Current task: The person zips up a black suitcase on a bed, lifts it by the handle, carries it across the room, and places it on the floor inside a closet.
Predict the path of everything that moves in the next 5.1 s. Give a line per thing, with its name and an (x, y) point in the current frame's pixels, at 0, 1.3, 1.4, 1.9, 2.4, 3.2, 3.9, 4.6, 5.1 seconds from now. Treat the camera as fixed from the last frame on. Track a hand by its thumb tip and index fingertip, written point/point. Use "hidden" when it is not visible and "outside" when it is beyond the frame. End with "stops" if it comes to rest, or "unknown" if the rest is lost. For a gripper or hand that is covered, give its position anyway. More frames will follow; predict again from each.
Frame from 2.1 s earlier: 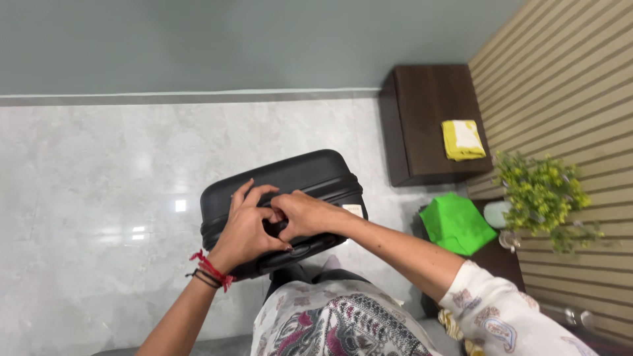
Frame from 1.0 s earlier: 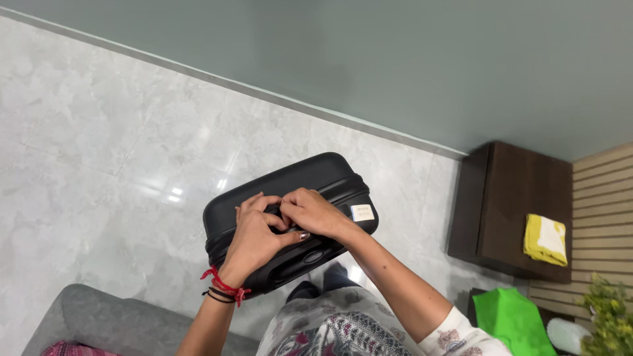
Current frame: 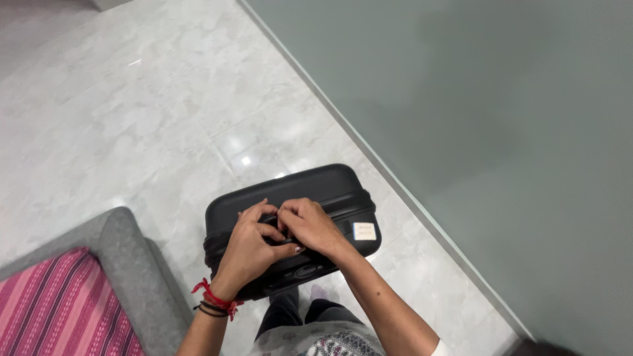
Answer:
black hard-shell suitcase: (293, 231) (199, 174) (201, 164) (210, 114) (172, 78) (71, 47) (55, 2) outside outside
left hand: (296, 253)/(283, 241) (213, 186)/(200, 188) (215, 178)/(201, 180) (218, 121)/(213, 123) (183, 80)/(176, 85) (86, 46)/(79, 52) (63, 3)/(58, 16) outside outside
right hand: (282, 213)/(284, 229) (191, 154)/(202, 169) (193, 145)/(205, 160) (193, 94)/(205, 111) (156, 60)/(171, 76) (50, 21)/(74, 40) outside outside outside

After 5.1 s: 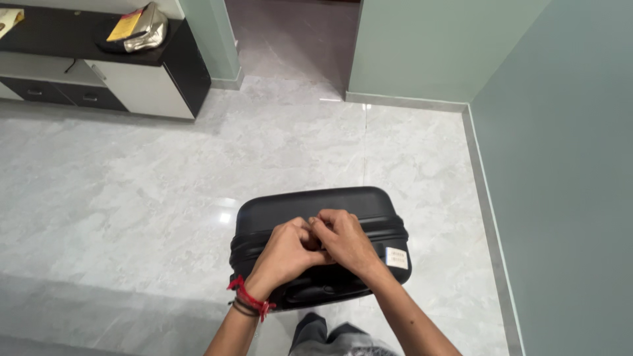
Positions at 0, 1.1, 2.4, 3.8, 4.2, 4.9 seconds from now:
black hard-shell suitcase: (320, 247) (307, 140) (300, 31) outside outside outside
left hand: (330, 260)/(315, 256) (312, 142)/(305, 143) (306, 33)/(296, 36) outside outside outside
right hand: (313, 218)/(318, 238) (303, 112)/(304, 129) (297, 7)/(301, 20) outside outside outside

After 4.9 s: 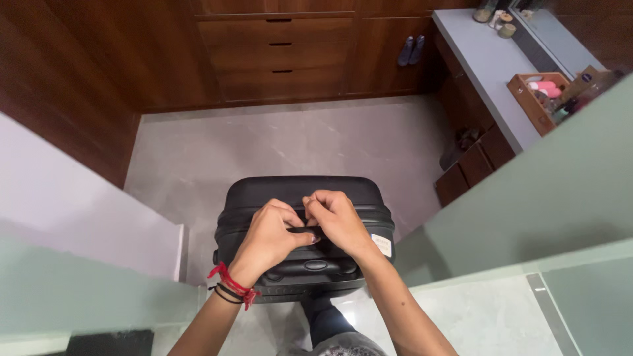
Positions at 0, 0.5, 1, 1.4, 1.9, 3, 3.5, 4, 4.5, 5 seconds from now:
black hard-shell suitcase: (305, 237) (326, 157) (333, 109) (338, 76) (363, 51) (410, 26) (396, 28) (395, 31) (400, 32) (402, 42)
left hand: (314, 240)/(300, 228) (331, 160)/(319, 126) (337, 113)/(332, 90) (342, 79)/(342, 63) (367, 57)/(370, 42) (404, 18)/(403, 14) (388, 19)/(386, 20) (385, 24)/(389, 23) (393, 29)/(396, 27) (395, 42)/(393, 31)
right hand: (307, 199)/(311, 218) (323, 126)/(325, 143) (335, 83)/(336, 98) (345, 53)/(343, 66) (371, 34)/(368, 47) (416, 21)/(410, 27) (403, 22)/(399, 25) (401, 21)/(399, 22) (404, 22)/(403, 19) (406, 40)/(405, 38)

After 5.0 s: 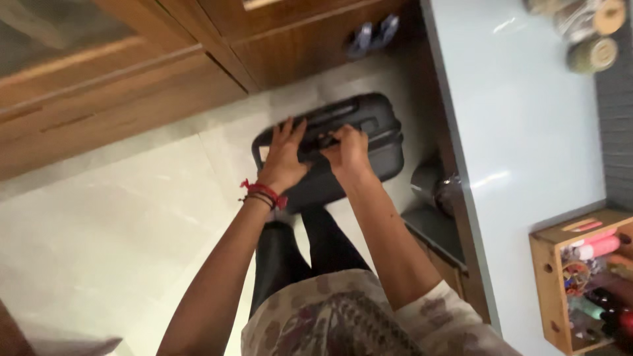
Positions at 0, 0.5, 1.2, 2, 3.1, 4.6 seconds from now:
black hard-shell suitcase: (328, 150) (322, 128) (321, 117) (319, 105) (318, 112) (318, 112)
left hand: (311, 167)/(303, 119) (306, 167)/(302, 106) (296, 155)/(297, 104) (285, 135)/(293, 93) (284, 111)/(293, 67) outside
right hand: (339, 134)/(335, 133) (329, 104)/(326, 104) (324, 102)/(326, 103) (318, 88)/(318, 85) (327, 90)/(324, 49) outside

